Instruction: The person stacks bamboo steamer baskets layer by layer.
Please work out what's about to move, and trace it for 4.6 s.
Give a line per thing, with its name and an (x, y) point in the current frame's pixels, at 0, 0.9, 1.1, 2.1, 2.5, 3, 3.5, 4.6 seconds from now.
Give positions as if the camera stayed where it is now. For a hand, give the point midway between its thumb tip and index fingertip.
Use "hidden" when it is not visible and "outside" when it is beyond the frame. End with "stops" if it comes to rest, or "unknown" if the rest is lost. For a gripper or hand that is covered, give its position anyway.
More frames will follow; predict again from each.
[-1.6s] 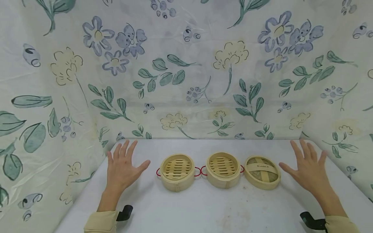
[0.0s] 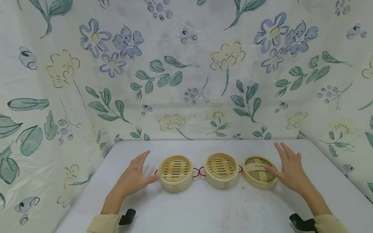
right hand: (259, 154) (250, 157) (249, 157) (237, 165) (229, 166) (225, 168) (219, 168) (216, 168)

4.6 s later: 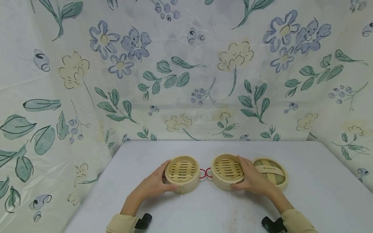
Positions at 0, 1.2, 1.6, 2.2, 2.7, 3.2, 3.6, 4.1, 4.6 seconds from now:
bamboo steamer basket with red handles: (228, 172) (228, 168) (226, 169) (226, 165) (221, 161) (213, 158) (208, 157) (191, 161) (184, 164)
right hand: (223, 169) (223, 165) (222, 164) (222, 161) (218, 157) (210, 154) (205, 153) (189, 156) (181, 160)

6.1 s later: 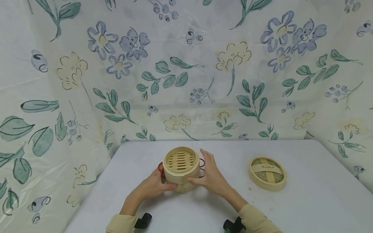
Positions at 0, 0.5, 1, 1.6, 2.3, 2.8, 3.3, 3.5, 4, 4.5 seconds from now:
woven bamboo steamer lid: (268, 173) (268, 173) (268, 173) (268, 173) (267, 172) (267, 173) (266, 172) (266, 171) (265, 170) (263, 166)
right hand: (185, 162) (211, 161) (231, 163) (253, 165) (256, 174) (255, 173) (255, 172) (255, 171) (254, 169) (250, 166)

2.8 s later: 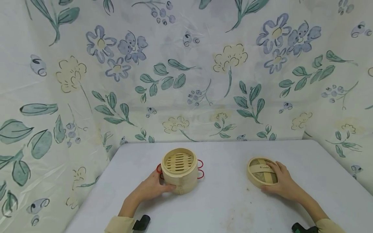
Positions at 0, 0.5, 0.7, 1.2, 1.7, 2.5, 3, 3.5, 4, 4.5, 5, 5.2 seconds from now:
woven bamboo steamer lid: (265, 173) (264, 172) (263, 171) (263, 170) (260, 166) (245, 159) (232, 148) (210, 142) (197, 143) (184, 152) (177, 155) (176, 156)
right hand: (253, 174) (253, 172) (253, 172) (252, 170) (248, 166) (235, 159) (223, 150) (201, 144) (189, 145) (177, 152) (170, 156) (169, 157)

